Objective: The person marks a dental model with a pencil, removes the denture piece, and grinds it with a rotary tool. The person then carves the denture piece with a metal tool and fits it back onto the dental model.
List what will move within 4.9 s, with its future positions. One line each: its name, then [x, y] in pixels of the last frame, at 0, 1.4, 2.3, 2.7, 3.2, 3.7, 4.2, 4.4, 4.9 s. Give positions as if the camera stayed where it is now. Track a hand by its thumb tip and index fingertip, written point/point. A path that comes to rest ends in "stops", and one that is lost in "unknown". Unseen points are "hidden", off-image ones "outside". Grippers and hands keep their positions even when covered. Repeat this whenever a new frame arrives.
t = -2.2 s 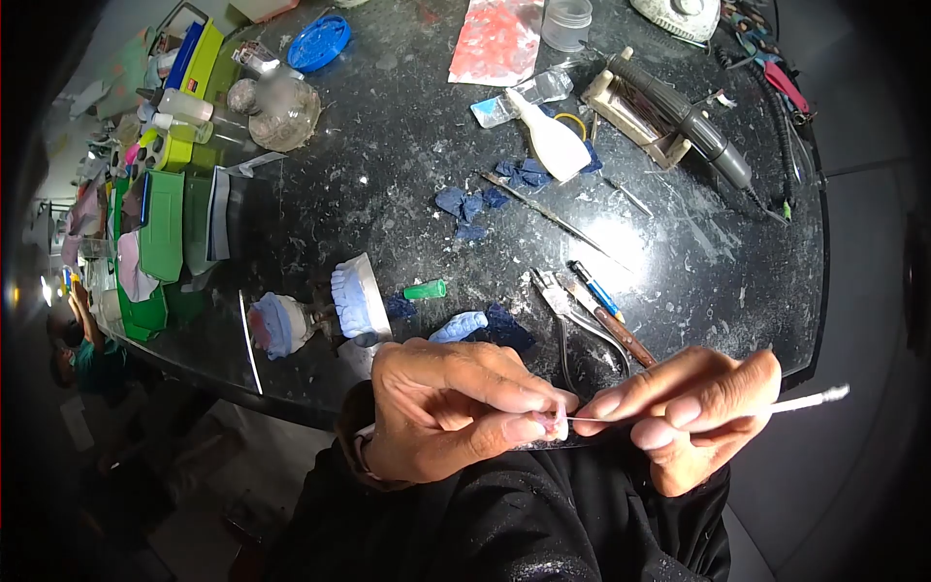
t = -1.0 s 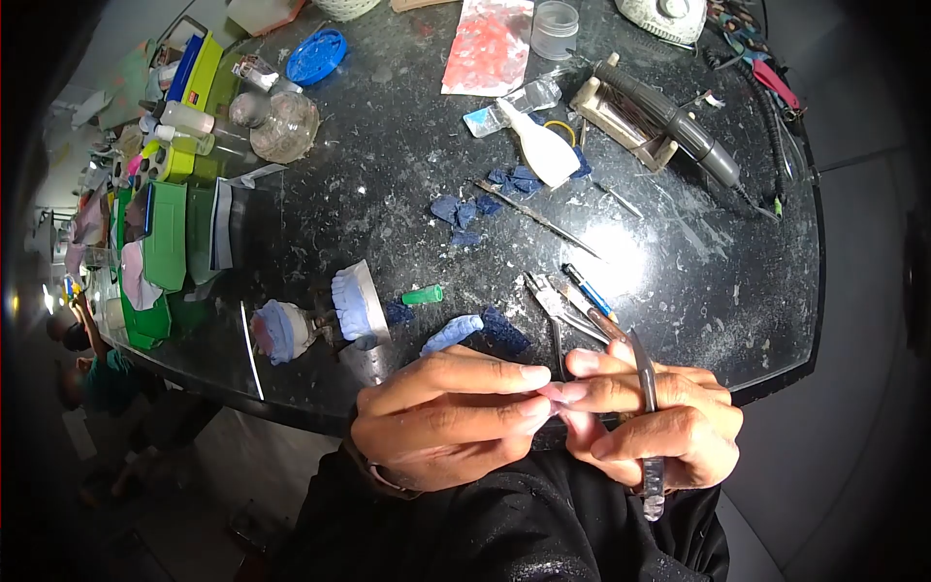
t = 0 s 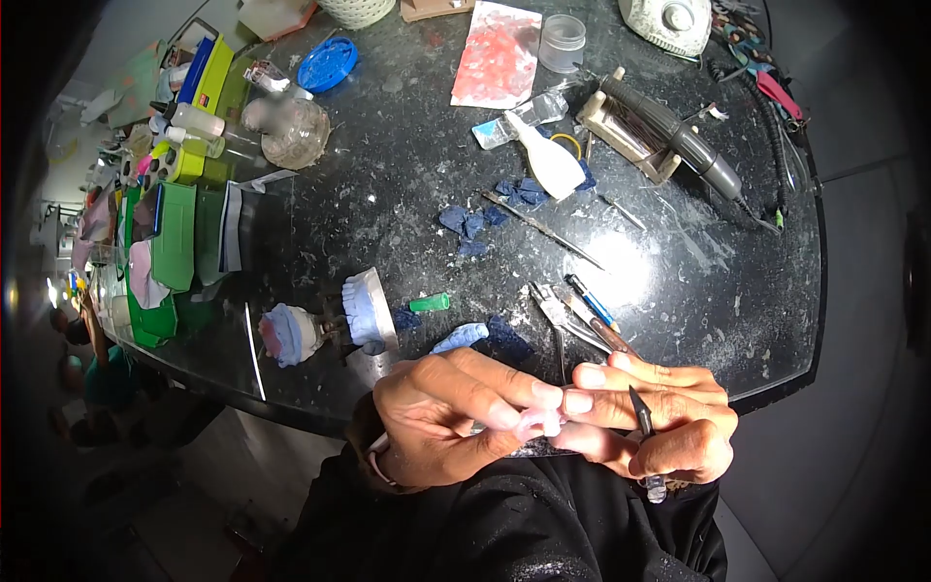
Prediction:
pink denture piece: [540, 422] [553, 449] [506, 426] [486, 459] [487, 454] [522, 389] [530, 392] [532, 395] [516, 386]
blue dental arch model: [461, 338] [473, 432] [477, 411] [461, 445] [464, 445] [498, 384] [507, 390] [509, 391] [492, 380]
metal scalpel: [647, 436] [599, 446] [560, 466] [559, 452] [535, 471] [561, 428] stops
left hand: [530, 434]/[497, 405] [476, 513]/[477, 388] [512, 443]/[491, 390] [497, 469]/[482, 423] [502, 471]/[486, 462] [510, 408]/[518, 361] [519, 418]/[519, 356] [517, 418]/[516, 357] [504, 418]/[507, 358]
right hand: [563, 439]/[626, 447] [535, 467]/[599, 439] [503, 456]/[540, 454] [486, 490]/[522, 417] [493, 462]/[505, 429] [517, 416]/[535, 371] [526, 418]/[528, 362] [522, 423]/[529, 363] [503, 436]/[524, 367]

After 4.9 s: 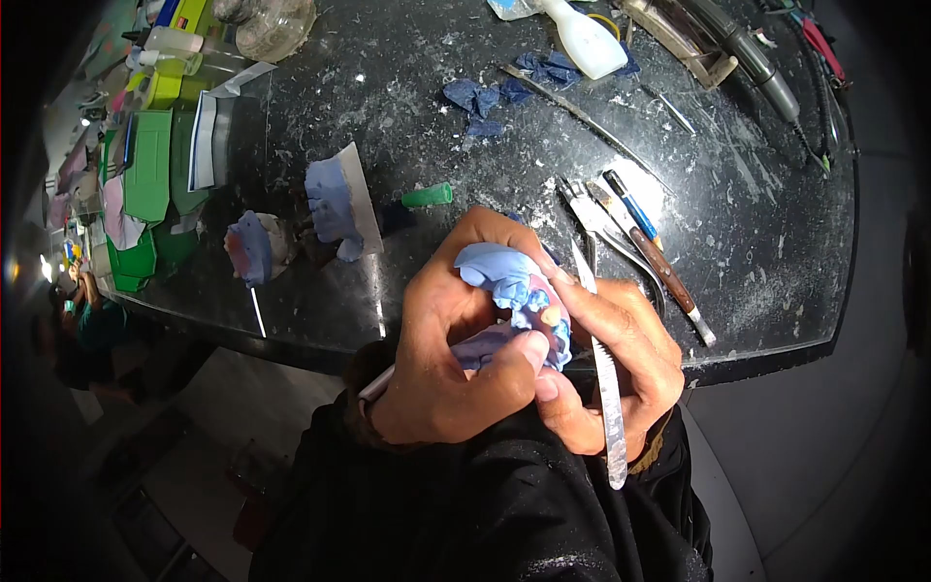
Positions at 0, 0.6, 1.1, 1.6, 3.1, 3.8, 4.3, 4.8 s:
pink denture piece: [547, 306] [542, 317] [533, 309] [539, 304] [553, 302] [549, 305] [547, 344] [544, 318]
blue dental arch model: [514, 295] [503, 307] [497, 305] [504, 297] [532, 328] [533, 339] [530, 346] [533, 348]
metal scalpel: [605, 370] [596, 373] [582, 371] [586, 361] [629, 399] [646, 383] [634, 360] [633, 367]
left hand: [529, 352]/[537, 262] [531, 364]/[529, 269] [533, 359]/[525, 272] [537, 353]/[524, 259] [554, 525]/[511, 234] [591, 415]/[513, 291] [582, 377]/[499, 314] [585, 388]/[514, 301]
right hand: [524, 377]/[560, 278] [524, 375]/[551, 284] [523, 364]/[543, 279] [524, 358]/[544, 273] [571, 333]/[547, 297] [576, 338]/[553, 279] [561, 359]/[561, 289] [564, 344]/[557, 294]

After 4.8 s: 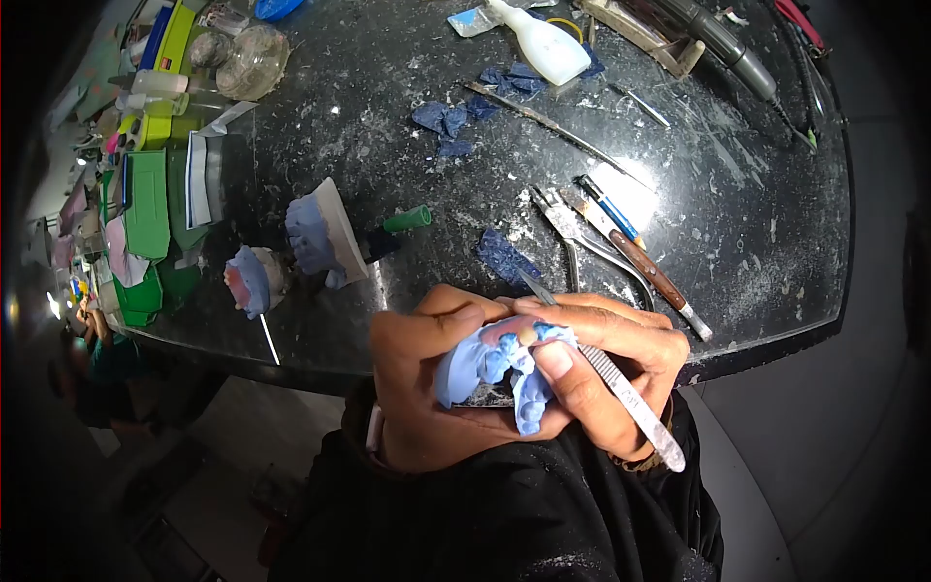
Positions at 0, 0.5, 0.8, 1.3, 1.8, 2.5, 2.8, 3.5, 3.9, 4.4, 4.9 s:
pink denture piece: [515, 332] [519, 321] [523, 371] [493, 405] [494, 421] [507, 433] [511, 416] [490, 387] [460, 396] [487, 407] [492, 411]
blue dental arch model: [506, 361] [504, 351] [505, 359] [486, 394] [484, 410] [493, 419] [499, 408] [489, 372] [485, 380] [502, 387] [505, 386]
metal scalpel: [608, 374] [606, 372] [598, 387] [586, 402] [575, 415] [586, 406] [592, 404] [597, 388] [622, 405] [553, 474] [548, 501]
left hand: [568, 395]/[479, 319] [568, 407]/[497, 300] [520, 438]/[500, 310] [503, 432]/[502, 350] [510, 440]/[497, 363] [529, 470]/[503, 377] [487, 499]/[495, 370] [524, 386]/[479, 344] [527, 387]/[486, 348] [528, 380]/[508, 342] [526, 404]/[508, 345]
right hand: [537, 356]/[525, 308] [540, 343]/[531, 295] [541, 362]/[543, 305] [522, 400]/[513, 364] [518, 413]/[520, 367] [522, 410]/[522, 362] [523, 399]/[522, 342] [516, 432]/[535, 331] [579, 394]/[587, 341] [516, 469]/[514, 464] [501, 465]/[505, 460]

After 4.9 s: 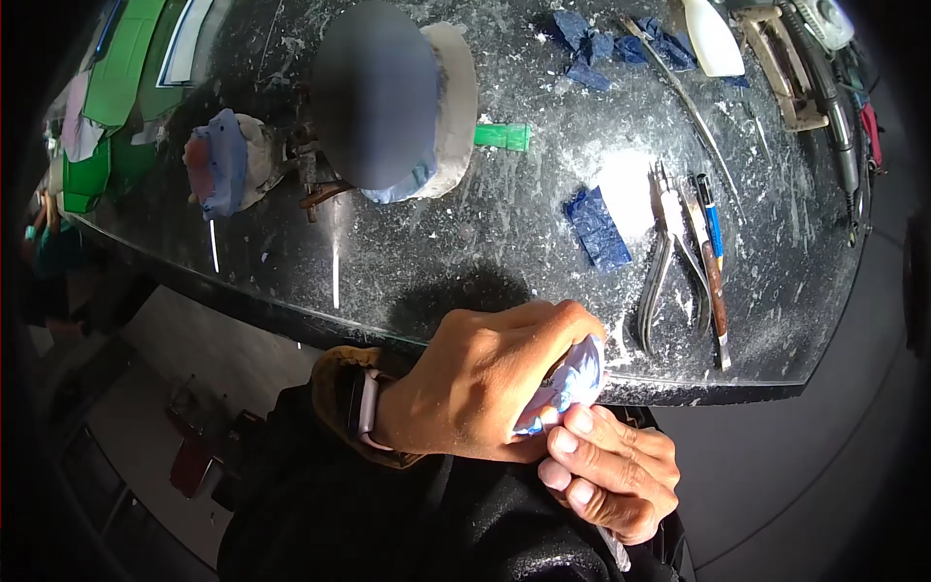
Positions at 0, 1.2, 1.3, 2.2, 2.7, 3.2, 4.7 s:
pink denture piece: [544, 415] [542, 406] [542, 405] [552, 397] [548, 398] [532, 402] [529, 409]
blue dental arch model: [567, 387] [558, 384] [558, 383] [566, 373] [562, 375] [550, 378] [548, 387]
metal scalpel: [602, 527] [645, 532] [648, 533] [637, 533] [669, 504] [655, 499] [616, 474]
left hand: [580, 411]/[589, 339] [561, 395]/[570, 349] [568, 393]/[573, 353] [598, 379]/[572, 341] [581, 377]/[573, 347] [590, 410]/[574, 344] [573, 415]/[570, 351]
right hand: [536, 477]/[560, 479] [554, 461]/[601, 469] [556, 463]/[602, 470] [552, 462]/[596, 459] [571, 440]/[623, 453] [553, 438]/[583, 450] [583, 448]/[574, 436]

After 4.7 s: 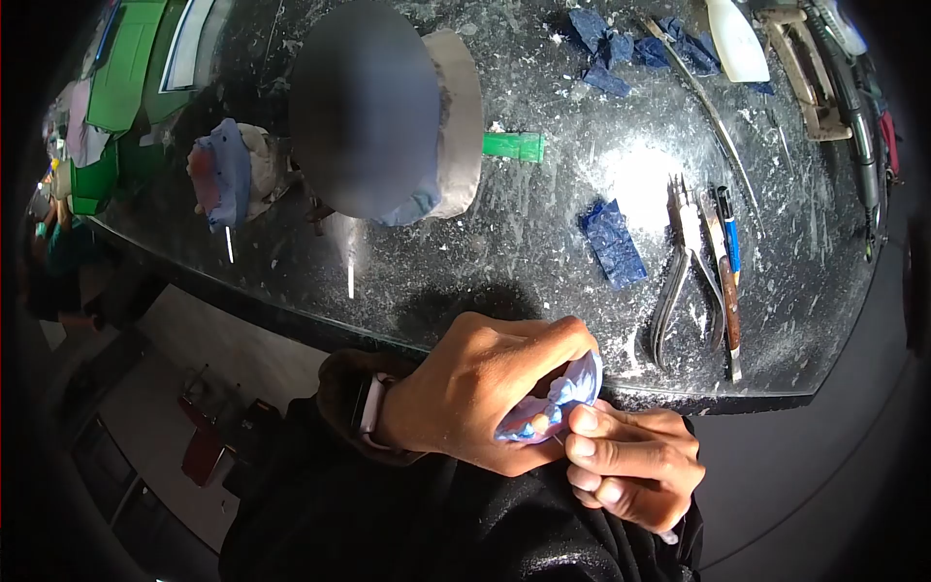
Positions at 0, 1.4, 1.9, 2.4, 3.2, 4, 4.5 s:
pink denture piece: [537, 425] [536, 422] [540, 412] [625, 447] [646, 479] [629, 459] [622, 510]
blue dental arch model: [557, 403] [553, 404] [557, 400] [640, 435] [655, 459] [644, 438] [639, 445]
metal scalpel: [618, 492] [653, 528] [639, 483] [723, 428] [727, 439] [705, 426] [669, 424]
left hand: [580, 432]/[581, 369] [566, 421]/[571, 381] [577, 414]/[585, 365] [596, 447]/[691, 353] [587, 486]/[613, 502] [603, 462]/[609, 481] [604, 504]/[615, 492]
right hand: [589, 463]/[579, 454] [569, 457]/[622, 478] [599, 476]/[624, 467] [706, 462]/[701, 368] [659, 525]/[665, 368] [633, 482]/[657, 382] [637, 464]/[609, 365]

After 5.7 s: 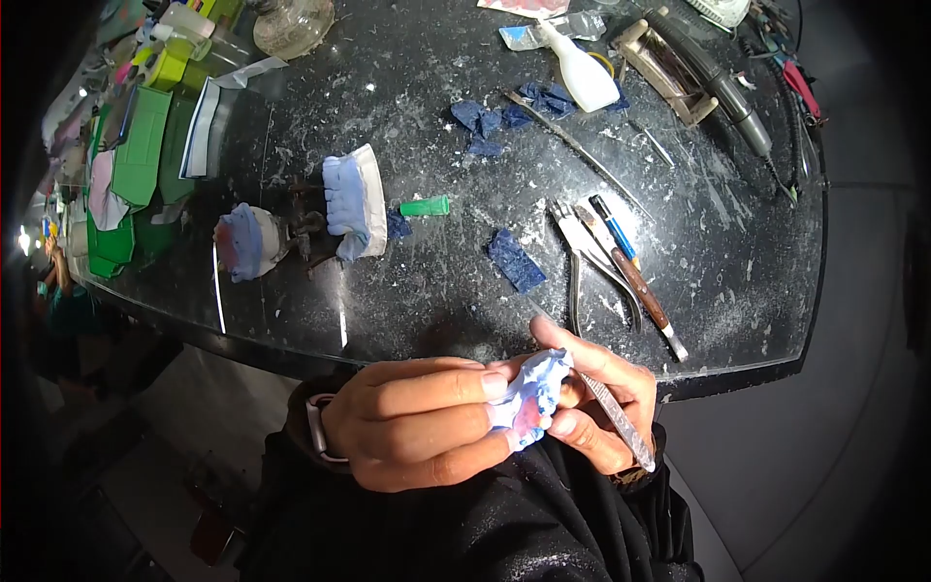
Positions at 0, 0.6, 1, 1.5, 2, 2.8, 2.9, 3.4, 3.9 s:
pink denture piece: [531, 418] hidden hidden hidden hidden [373, 419] [387, 419] [392, 419] [394, 414]
blue dental arch model: [532, 399] [512, 358] [437, 356] [85, 401] [48, 374] [381, 410] [395, 410] stops
metal scalpel: [601, 394] [598, 416] hidden hidden hidden [542, 417] [513, 445] [434, 478] [402, 441]
left hand: [505, 419]/[513, 429] [474, 401]/[470, 388] [465, 449]/[450, 367] [89, 416]/[73, 370] [46, 360]/[43, 373] [415, 416]/[402, 389] [424, 413]/[412, 387] [416, 423]/[403, 384] [421, 423]/[406, 377]
right hand: [549, 426]/[536, 323] [536, 387]/[572, 291] [376, 343]/[413, 243] [350, 357]/[384, 257] [350, 333]/[400, 233] [532, 433]/[530, 378] [491, 451]/[497, 411] [415, 454]/[410, 463] [409, 450]/[404, 456]

